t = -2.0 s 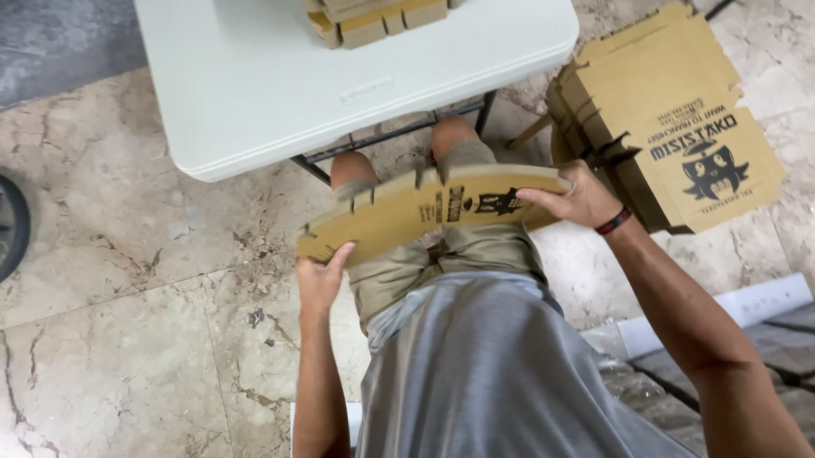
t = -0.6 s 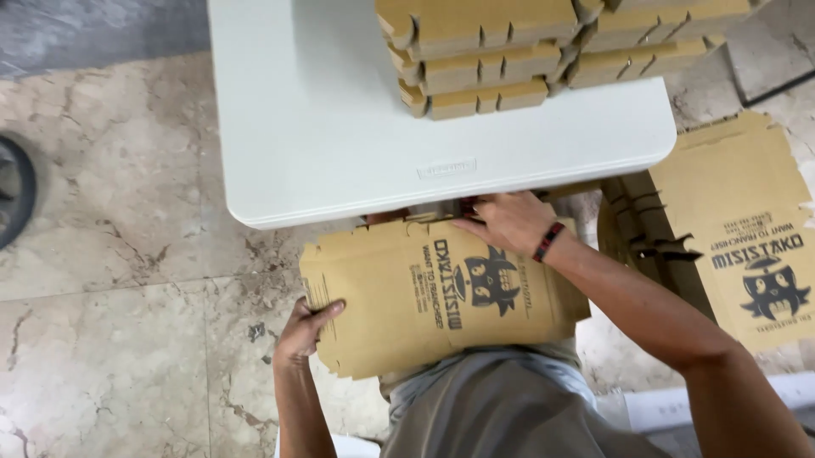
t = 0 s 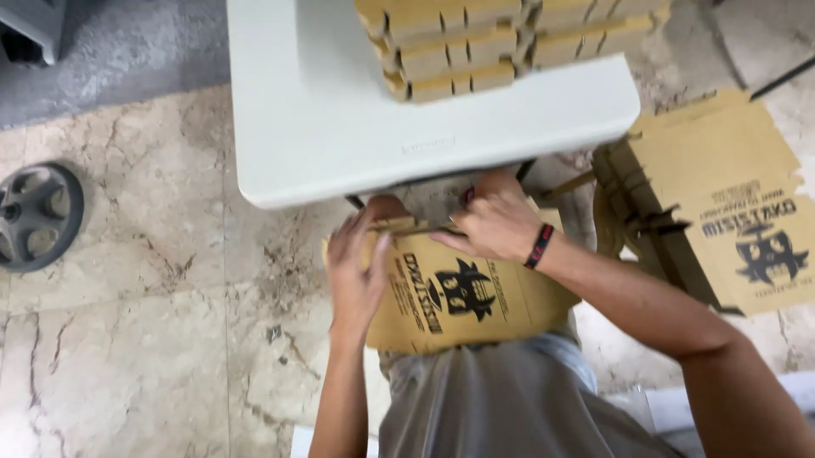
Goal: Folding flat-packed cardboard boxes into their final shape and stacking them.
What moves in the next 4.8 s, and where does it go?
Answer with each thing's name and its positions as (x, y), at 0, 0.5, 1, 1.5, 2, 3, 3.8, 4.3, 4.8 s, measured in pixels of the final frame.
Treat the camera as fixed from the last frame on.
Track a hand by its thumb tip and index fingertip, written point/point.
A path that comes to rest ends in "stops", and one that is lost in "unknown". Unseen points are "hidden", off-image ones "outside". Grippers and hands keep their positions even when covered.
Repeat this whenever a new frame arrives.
bundle of flat printed cardboard box blanks: (448, 288) (451, 308) (455, 318) (443, 328) (433, 337) (436, 319) (439, 319) (434, 318) (434, 315)
left hand: (385, 233)/(375, 205) (404, 246)/(401, 277) (390, 251)/(394, 288) (377, 264)/(375, 301) (354, 279)/(363, 311) (355, 273)/(363, 307) stops
right hand: (439, 238)/(469, 232) (410, 289)/(447, 267) (413, 311)/(446, 271) (397, 317)/(422, 294) (507, 341)/(505, 338) (490, 327)/(474, 295) (489, 307)/(482, 298) (489, 330)/(467, 296) (482, 309)/(470, 290)

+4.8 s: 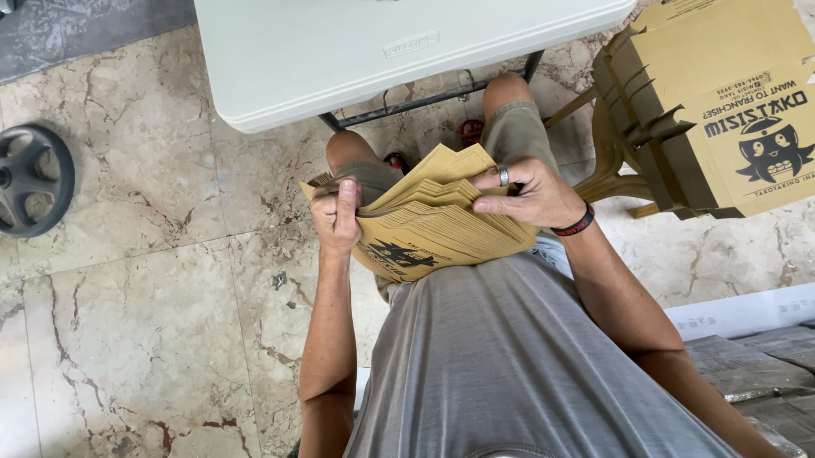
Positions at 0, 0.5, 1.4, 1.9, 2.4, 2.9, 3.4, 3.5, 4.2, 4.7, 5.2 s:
bundle of flat printed cardboard box blanks: (427, 221) (423, 222) (422, 223) (419, 218) (420, 217) (415, 216) (414, 218) (414, 218) (412, 217) (411, 218) (438, 191)
left hand: (347, 182)/(356, 219) (350, 180)/(358, 219) (352, 179)/(360, 218) (355, 177)/(358, 216) (354, 177)/(360, 214) (358, 178)/(363, 216) (357, 177)/(364, 215) (357, 177)/(364, 215) (360, 177)/(365, 217) (364, 179)/(356, 213) (462, 104)/(449, 137)
right hand: (475, 210)/(462, 191) (474, 207)/(454, 193) (463, 204)/(446, 185) (452, 223)/(440, 182) (456, 203)/(447, 176) (450, 221)/(435, 184) (451, 213)/(438, 181) (451, 211)/(436, 180) (452, 197)/(425, 189) (445, 215)/(430, 186) (518, 131)/(517, 118)

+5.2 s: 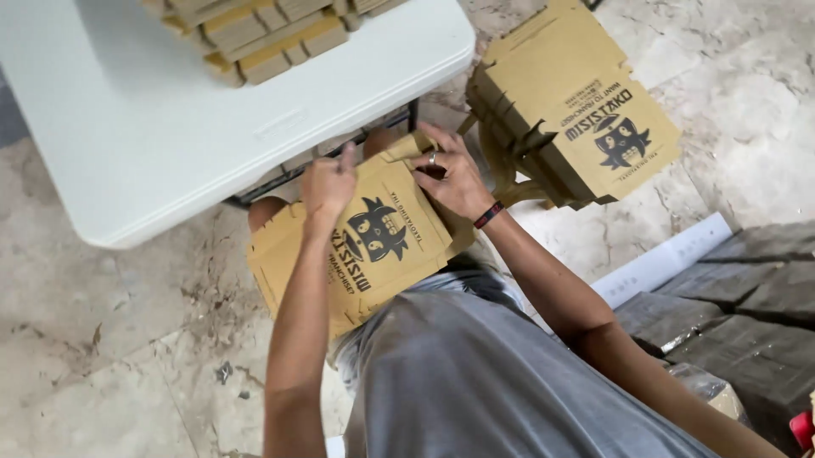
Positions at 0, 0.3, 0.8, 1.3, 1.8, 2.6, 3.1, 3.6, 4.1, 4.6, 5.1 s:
bundle of flat printed cardboard box blanks: (357, 244) (367, 250) (366, 251) (369, 246) (367, 246) (366, 248) (364, 247) (369, 255) (365, 272) (373, 245) (353, 236)
flat printed cardboard box blank: (583, 99) (583, 99) (583, 99) (586, 97) (587, 101) (579, 107) (631, 69) (450, 93) (364, 258) (373, 241) (355, 237)
left hand: (357, 157)/(355, 188) (390, 162)/(382, 195) (393, 179)/(381, 182) (369, 197)/(353, 193) (364, 192)/(353, 196) (364, 194)/(354, 191) (357, 197)/(348, 187) (347, 210)/(337, 196) (206, 286)/(206, 278) (309, 256)/(272, 252) (250, 310)/(214, 299)
right hand: (413, 172)/(409, 161) (495, 174)/(504, 153) (565, 155)/(574, 138) (572, 148)/(559, 117) (566, 166)/(579, 155) (569, 161)/(576, 169) (705, 60)/(713, 53) (458, 250)/(441, 251) (396, 294)/(403, 291) (414, 191)/(433, 182) (459, 200)/(481, 163)

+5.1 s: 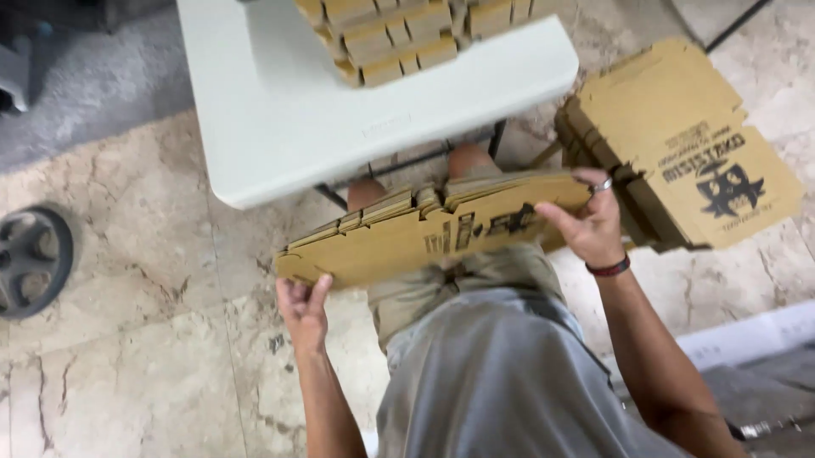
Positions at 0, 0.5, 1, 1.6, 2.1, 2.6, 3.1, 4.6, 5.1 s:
bundle of flat printed cardboard box blanks: (430, 232) (442, 240) (434, 241) outside outside outside outside outside outside
flat printed cardboard box blank: (430, 234) (441, 242) (434, 244) outside outside outside outside hidden hidden
left hand: (326, 283)/(298, 267) (351, 274)/(317, 247) (344, 282)/(327, 263) outside outside (347, 24)/(295, 5) (345, 31)/(313, 24) (380, 252)/(398, 218) (526, 239)/(527, 224)
right hand: (540, 214)/(569, 181) (546, 229)/(564, 176) (555, 228)/(551, 212) outside outside outside outside (722, 136)/(749, 138) (629, 217)/(669, 182)

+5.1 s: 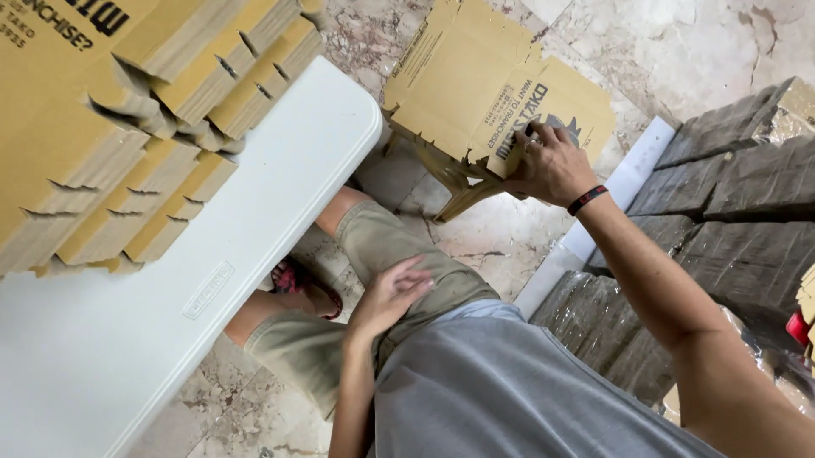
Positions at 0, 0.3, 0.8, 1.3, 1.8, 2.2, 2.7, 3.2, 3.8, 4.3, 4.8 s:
second bundle of flat printed cardboard box blanks: (499, 99) (497, 98) (495, 100) (436, 144) (342, 213) (409, 196) (465, 171) (456, 169) (268, 181) (410, 192) (485, 140)
thin batch of flat cardboard box blanks: hidden hidden hidden (574, 113) (511, 107) (523, 88) (590, 52) (477, 147) (302, 171) (432, 179) (491, 138)
thin batch of flat cardboard box blanks: hidden hidden hidden hidden hidden hidden (615, 77) (615, 77) (538, 94) (638, 39) (517, 143)
left hand: (431, 282)/(423, 254) (474, 214)/(466, 192) (518, 145)/(494, 148) (442, 250)/(435, 235) (363, 291)/(360, 261) (413, 253)/(423, 215) (472, 200)/(480, 167) (485, 209)/(458, 203) (310, 294)/(297, 322) (455, 269)/(459, 264) (478, 171)/(458, 180)
right hand: (503, 189)/(516, 138) (516, 164)/(524, 162) (529, 168)/(535, 172) (568, 156)/(576, 145) (517, 174)/(522, 174) (556, 151)/(564, 157) (679, 74)/(693, 100) (536, 265)/(540, 253) (521, 175)/(531, 160) (684, 59)/(669, 82) (512, 227)/(497, 211)

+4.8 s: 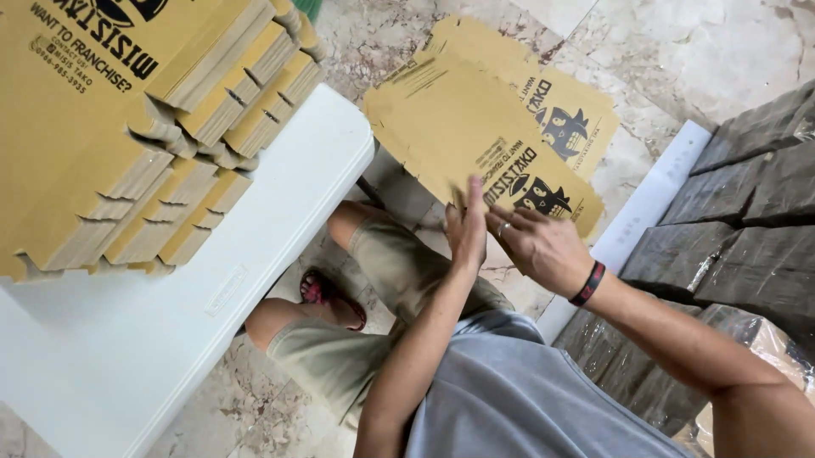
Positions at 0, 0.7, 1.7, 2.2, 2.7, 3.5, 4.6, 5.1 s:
second bundle of flat printed cardboard box blanks: (481, 155) (433, 112) (152, 214) (153, 233) (163, 230) (9, 45) (71, 93) (113, 105)
thin batch of flat cardboard box blanks: (481, 153) (432, 109) (136, 212) (141, 233) (154, 230) (8, 47) (74, 96) hidden
thin batch of flat cardboard box blanks: (484, 155) (399, 138) (76, 228) (91, 251) (106, 251) outside (35, 109) hidden
left hand: (471, 185)/(459, 194) (452, 245)/(434, 231) (74, 375)/outside (32, 371)/outside (68, 384)/outside outside (26, 294)/outside (13, 293)/(53, 251)
right hand: (504, 236)/(490, 222) (599, 220)/(534, 153) (232, 136)/(189, 100) (258, 149)/(224, 113) (304, 135)/(288, 107) outside outside outside

